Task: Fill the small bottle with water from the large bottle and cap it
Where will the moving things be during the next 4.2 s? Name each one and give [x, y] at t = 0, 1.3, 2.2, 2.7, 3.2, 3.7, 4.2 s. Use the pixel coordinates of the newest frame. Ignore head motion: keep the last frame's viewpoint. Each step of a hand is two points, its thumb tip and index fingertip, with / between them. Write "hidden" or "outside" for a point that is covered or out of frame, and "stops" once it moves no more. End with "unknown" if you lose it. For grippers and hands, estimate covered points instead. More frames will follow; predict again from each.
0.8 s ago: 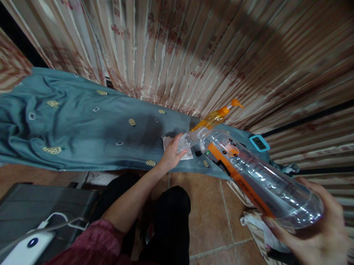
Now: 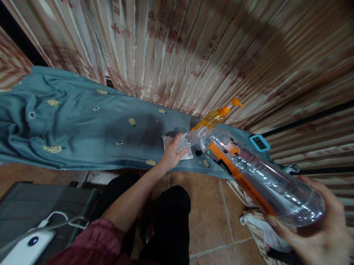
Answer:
large clear bottle with orange label: [263, 181] [264, 179] [265, 178] [266, 178] [267, 178] stops
right hand: [264, 210]/[310, 178] [265, 209]/[310, 176] [265, 208]/[310, 175] [268, 209]/[311, 176] [266, 210]/[311, 173] [267, 208]/[315, 171] [268, 209]/[318, 170]

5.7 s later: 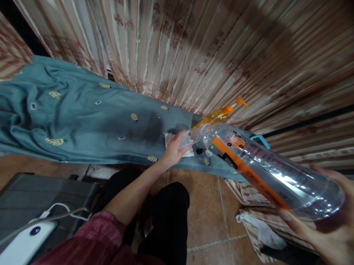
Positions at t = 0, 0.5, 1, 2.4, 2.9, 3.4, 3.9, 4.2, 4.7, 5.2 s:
right hand: [269, 208]/[322, 169] [270, 208]/[324, 169] [270, 209]/[324, 168] [272, 209]/[321, 167] [270, 209]/[325, 165] [270, 209]/[323, 165] [270, 210]/[326, 165] [271, 209]/[328, 165] [272, 209]/[329, 163] [275, 209]/[332, 162]

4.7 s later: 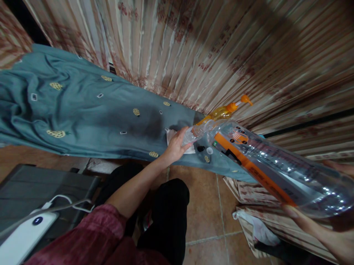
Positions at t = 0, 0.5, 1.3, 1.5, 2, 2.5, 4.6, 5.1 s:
right hand: [273, 206]/[334, 163] [276, 206]/[337, 161] [278, 204]/[337, 155] [278, 205]/[335, 154] [280, 204]/[333, 154] [283, 204]/[335, 153] unknown

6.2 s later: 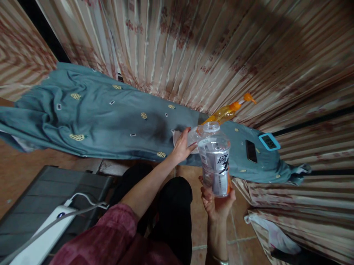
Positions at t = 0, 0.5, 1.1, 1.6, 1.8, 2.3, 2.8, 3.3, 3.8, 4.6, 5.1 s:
large clear bottle with orange label: [215, 160] [204, 151] [167, 136] [155, 109] [160, 112] [164, 114] [162, 118] [162, 120] [164, 121] [162, 122] [161, 121]
small clear bottle: [194, 135] [186, 141] [190, 138] stops
white bottle cap: [215, 149] [215, 149] [215, 149] [215, 150] [214, 149] [212, 149] [233, 128] [192, 109] [185, 109] [180, 108] [178, 106]
left hand: [196, 145]/[192, 127] [188, 139]/[182, 126] [172, 141]/[165, 128] [166, 124]/[147, 103] [167, 126]/[152, 108] [169, 127]/[155, 108] [168, 128]/[154, 107] [165, 128]/[157, 109] [167, 130]/[160, 110] [166, 131]/[157, 111] [165, 129]/[156, 110]
right hand: [233, 189]/[212, 173] [220, 178]/[200, 166] [186, 161]/[165, 160] [217, 151]/[221, 150] [211, 150]/[214, 148] [209, 150]/[212, 147] [225, 131]/[228, 123] [189, 117]/[189, 104] [184, 118]/[183, 107] [175, 112]/[183, 112] [166, 107]/[180, 110]

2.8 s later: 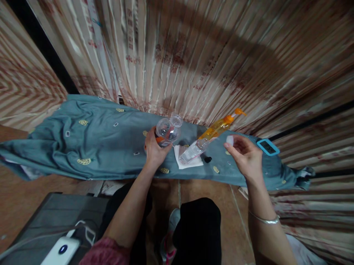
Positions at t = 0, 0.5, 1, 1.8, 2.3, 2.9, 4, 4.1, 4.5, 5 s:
large clear bottle with orange label: [164, 135] [163, 137] [166, 137] [163, 138] [163, 138] [161, 137] [147, 132] stops
white bottle cap: [230, 141] [191, 128] [185, 128] [180, 128] [179, 126] [175, 123] [150, 112] stops
left hand: [170, 144]/[157, 127] [168, 145]/[159, 129] [169, 147]/[161, 129] [168, 147]/[159, 130] [168, 146]/[158, 129] [168, 145]/[157, 129] [176, 147]/[173, 142] [184, 153]/[177, 142] [199, 165]/[188, 139] [195, 157]/[192, 145]
right hand: [223, 144]/[225, 136] [189, 135]/[188, 123] [185, 137]/[183, 127] [176, 132]/[183, 130] [168, 128]/[180, 128] [171, 128]/[173, 123] [146, 120]/[148, 106] [151, 117]/[155, 101] [217, 134]/[218, 123] [207, 161]/[209, 156]

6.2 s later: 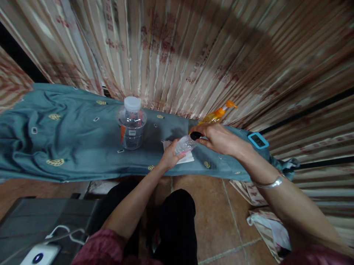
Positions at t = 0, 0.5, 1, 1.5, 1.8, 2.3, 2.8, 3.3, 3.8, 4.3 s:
small black cap: [196, 135] [196, 136] [195, 136] [196, 136] [196, 136] [195, 136] [193, 137] [189, 133] [190, 136] [195, 134]
white paper tissue: [180, 155] [180, 155] [180, 155] [180, 155] [180, 155] [180, 155] [180, 155] [188, 156] [192, 135] [195, 144]
right hand: [197, 140]/[189, 135] [192, 142]/[192, 130] [192, 140]/[196, 137] [192, 142]/[191, 134] [191, 141]/[193, 134] [191, 140]/[194, 137] [190, 147]/[192, 144] [190, 151]/[191, 149] [192, 141]/[196, 132] [195, 155]/[201, 141]

